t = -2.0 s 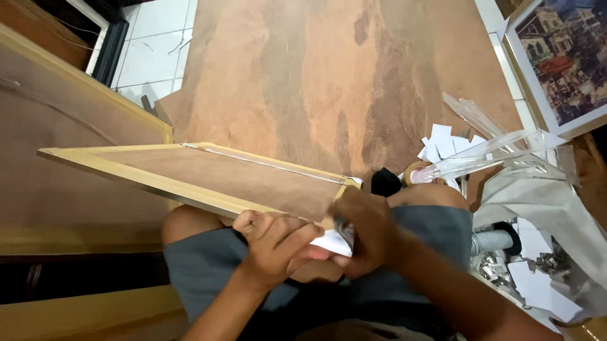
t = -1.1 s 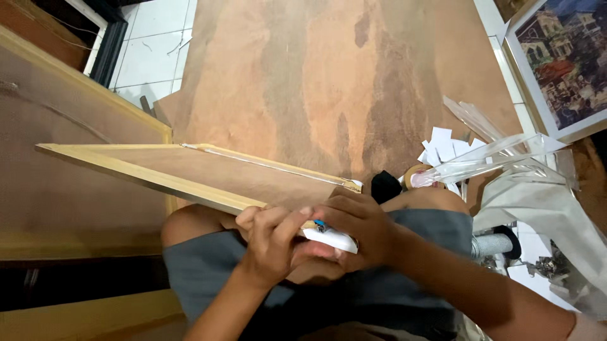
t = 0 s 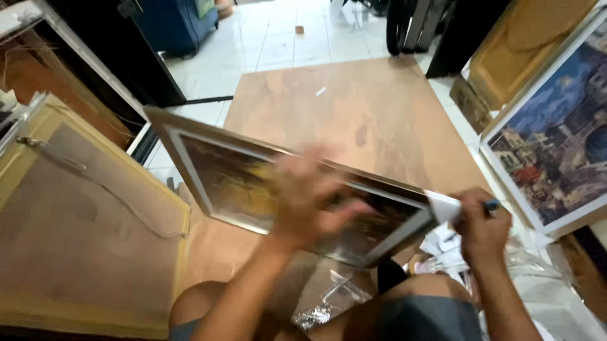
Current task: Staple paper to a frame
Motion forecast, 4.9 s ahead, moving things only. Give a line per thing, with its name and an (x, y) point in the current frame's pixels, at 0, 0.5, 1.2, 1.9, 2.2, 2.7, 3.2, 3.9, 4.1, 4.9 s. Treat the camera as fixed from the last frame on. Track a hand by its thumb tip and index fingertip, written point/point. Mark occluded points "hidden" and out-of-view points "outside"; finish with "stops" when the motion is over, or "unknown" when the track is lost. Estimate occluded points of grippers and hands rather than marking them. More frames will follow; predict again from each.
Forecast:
gold-framed autumn painting: (294, 204) (352, 158) (313, 163) (325, 155) (325, 155) (320, 156) (319, 159) (337, 172) (330, 171) (313, 204)
blue and metal stapler: (490, 207) (557, 220) (428, 227) (452, 148) (425, 135) (362, 260) (407, 228) (449, 157) (455, 160) (456, 199)
white paper piece: (442, 206) (519, 209) hidden hidden hidden hidden hidden hidden hidden hidden
white paper piece: hidden hidden hidden hidden hidden hidden hidden (422, 128) (423, 129) (422, 177)
left hand: (359, 204)/(338, 171) (321, 112)/(284, 99) (330, 131)/(323, 100) (390, 118)/(403, 82) (398, 113)/(403, 84) (417, 110)/(419, 92) (409, 76)/(393, 113) (432, 144)/(423, 116) (417, 137)/(411, 123) (421, 187)/(422, 168)
right hand: (464, 196)/(455, 203) (536, 204)/(534, 213) (432, 223)/(434, 215) (423, 134)/(435, 128) (413, 118)/(414, 113) (346, 260)/(352, 257) (416, 219)/(392, 217) (442, 132)/(440, 133) (444, 135)/(446, 133) (428, 188)/(434, 170)

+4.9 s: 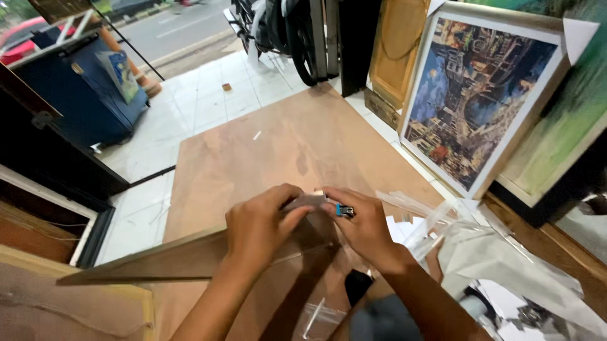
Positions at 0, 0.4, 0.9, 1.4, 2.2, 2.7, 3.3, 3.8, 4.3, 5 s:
gold-framed autumn painting: (218, 260) (236, 316) (254, 340) outside (248, 335) (199, 284) (213, 233) (209, 241) (210, 308) (236, 318)
blue and metal stapler: (344, 210) (377, 279) (373, 323) hidden hidden (355, 222) (332, 153) (323, 179) (352, 253) (344, 328)
white paper piece: hidden hidden (329, 267) (325, 269) (324, 267) hidden hidden hidden hidden (306, 264)
white paper piece: (308, 202) (348, 309) outside outside outside (325, 236) (301, 175) (305, 176) (329, 291) outside
left hand: (306, 212)/(301, 197) (340, 308)/(349, 289) outside/(360, 340) outside outside/(350, 334) (308, 249)/(309, 245) (289, 173)/(289, 177) (291, 181)/(279, 164) (307, 304)/(309, 288) outside/(324, 331)
right hand: (321, 208)/(319, 192) (371, 296)/(366, 290) outside/(355, 313) outside/(355, 329) outside/(353, 326) (340, 235)/(329, 224) (311, 166)/(316, 167) (298, 185)/(296, 170) (353, 266)/(346, 244) outside/(327, 322)

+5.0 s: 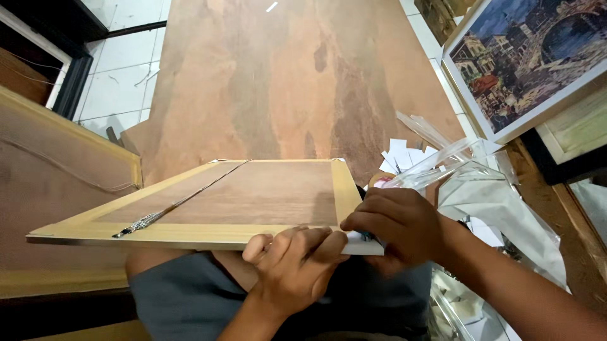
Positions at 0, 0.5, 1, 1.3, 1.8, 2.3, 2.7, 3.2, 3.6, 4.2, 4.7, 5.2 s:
gold-framed autumn painting: (247, 199) (245, 197) (242, 194) (242, 192) (214, 166) (300, 122) (323, 77) (236, 112) (247, 101) (250, 94) (248, 95) (235, 97)
blue and metal stapler: (365, 234) (367, 221) (347, 225) (347, 227) (408, 147) (570, 69) (546, 77) (414, 147) (418, 142) (447, 159) (431, 169) (402, 174)
white paper piece: (362, 246) (363, 239) (360, 239) (358, 238) (357, 174) (513, 74) hidden hidden hidden hidden hidden hidden
white paper piece: hidden hidden hidden hidden hidden hidden hidden hidden hidden (424, 118) (395, 138) (366, 151)
left hand: (345, 251)/(342, 232) (345, 245)/(339, 229) (347, 243)/(333, 230) (344, 241)/(333, 213) (341, 187)/(323, 158) (253, 111)/(135, 131) (300, 28)/(229, 22) (300, 106)/(285, 73) (307, 99)/(289, 66) (357, 72)/(355, 49) (350, 65)/(358, 53) (362, 64)/(359, 49)
right hand: (365, 253)/(345, 224) (362, 255)/(341, 215) (351, 245)/(326, 215) (362, 256)/(335, 215) (371, 185)/(367, 147) (541, 46)/(546, 51) (526, 62)/(522, 69) (407, 153)/(416, 155) (421, 143)/(425, 146) (449, 127)/(446, 130) (423, 145)/(422, 146) (394, 153)/(386, 151)

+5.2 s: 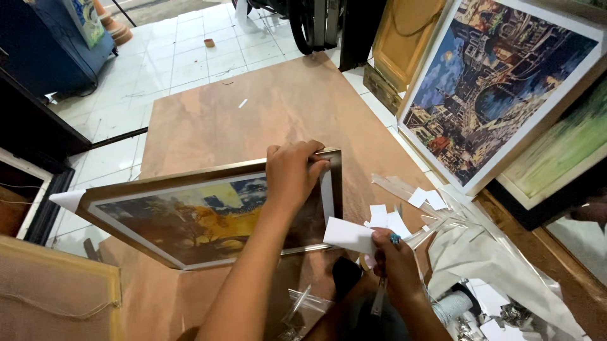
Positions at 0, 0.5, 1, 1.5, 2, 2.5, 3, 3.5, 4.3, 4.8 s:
gold-framed autumn painting: (213, 213) (209, 215) (204, 218) (198, 216) (201, 219) (207, 222) (219, 228) (217, 226) (227, 222) (229, 222)
blue and metal stapler: (389, 254) (387, 249) (316, 208) (311, 200) (336, 212) (369, 198) (396, 241) (379, 199) (363, 199) (368, 194)
white paper piece: (349, 236) (352, 265) (305, 232) (288, 230) (300, 232) (341, 177) (381, 206) (346, 178) (335, 170) (336, 166)
left hand: (327, 163)/(322, 152) (313, 171)/(320, 151) (307, 161)/(317, 146) (314, 160)/(319, 148) (315, 164)/(320, 150) (319, 143)/(325, 149) (371, 205)/(366, 161) (320, 169)/(321, 159) (318, 177)/(317, 163) (332, 177)/(330, 157)
right hand: (376, 234)/(368, 232) (369, 248)/(358, 244) (313, 210)/(328, 166) (300, 203)/(321, 163) (316, 206)/(319, 196) (365, 184)/(368, 178) (395, 222)/(401, 210) (365, 189)/(370, 184) (352, 179)/(359, 175) (353, 176)/(363, 173)

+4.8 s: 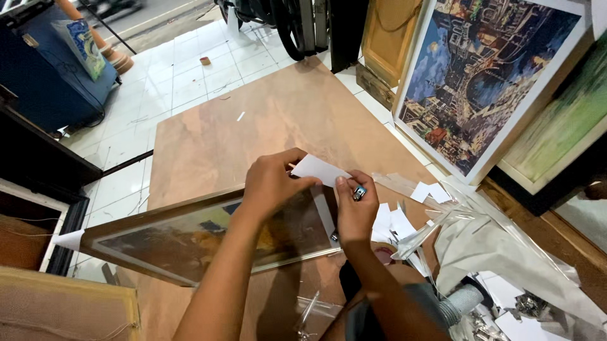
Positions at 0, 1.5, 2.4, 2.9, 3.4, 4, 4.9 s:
gold-framed autumn painting: (218, 237) outside outside outside stops
blue and metal stapler: (357, 195) (375, 297) (385, 325) outside hidden hidden hidden
white paper piece: (321, 170) outside outside outside outside outside outside
left hand: (316, 183)/(312, 163) outside/(369, 336) outside outside outside outside outside
right hand: (340, 178)/(350, 174) (386, 313)/(369, 290) outside/(372, 328) outside/(372, 322) outside/(369, 326) outside/(374, 335) outside

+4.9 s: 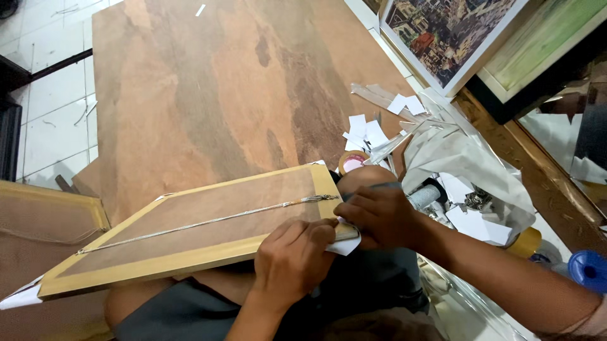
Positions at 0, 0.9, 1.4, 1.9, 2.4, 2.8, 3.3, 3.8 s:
gold-framed autumn painting: (209, 223) (206, 232) (174, 223) (179, 138) (188, 127) (170, 158) (192, 215) (194, 221)
blue and metal stapler: hidden (345, 190) (365, 161) (336, 48) (323, 56) (344, 93) (338, 203) (335, 212)
white paper piece: (319, 162) (314, 168) hidden hidden hidden hidden (310, 168) (314, 173)
white paper piece: (344, 244) (346, 260) (332, 213) (304, 77) (305, 56) (312, 119) (333, 218) (335, 222)
left hand: (325, 232)/(330, 235) (327, 251)/(330, 255) (315, 209)/(315, 208) (298, 76)/(281, 77) (294, 55)/(282, 48) (303, 125)/(300, 118) (320, 223)/(317, 213) (327, 230)/(321, 217)
right hand: (346, 233)/(337, 216) (350, 216)/(353, 210) (340, 181)/(337, 181) (312, 70)/(321, 71) (300, 63)/(295, 45) (330, 126)/(322, 77) (335, 224)/(313, 198) (336, 223)/(324, 204)

